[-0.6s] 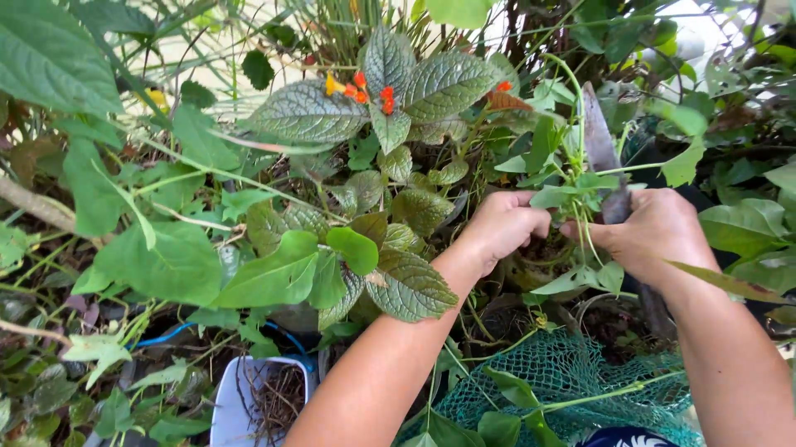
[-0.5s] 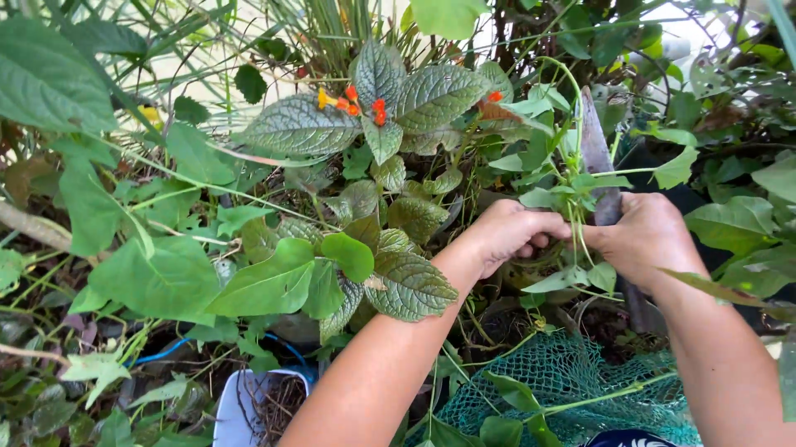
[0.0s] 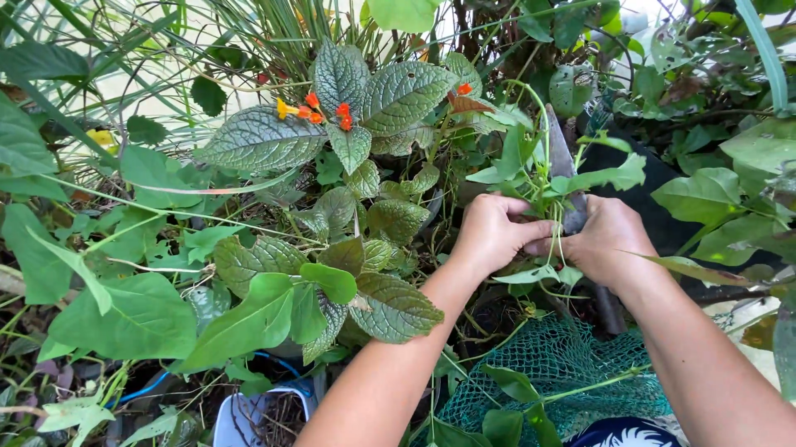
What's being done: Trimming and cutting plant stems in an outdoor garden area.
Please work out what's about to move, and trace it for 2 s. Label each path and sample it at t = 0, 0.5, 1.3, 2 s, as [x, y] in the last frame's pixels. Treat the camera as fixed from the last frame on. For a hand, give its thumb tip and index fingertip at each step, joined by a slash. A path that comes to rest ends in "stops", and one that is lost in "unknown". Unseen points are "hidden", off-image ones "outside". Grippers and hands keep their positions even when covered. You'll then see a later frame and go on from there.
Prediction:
large knife with dark handle: [573, 214] [567, 242] [632, 297] hidden
bunch of green leafy vine cuttings: [545, 186] [550, 195] [529, 194] [536, 184]
left hand: [553, 231]/[543, 218] [544, 225]/[533, 220] [515, 214]/[503, 214] [526, 200]/[518, 206]
right hand: [530, 250]/[556, 232] [544, 262]/[544, 250] [650, 326]/[646, 296] [566, 269]/[567, 269]

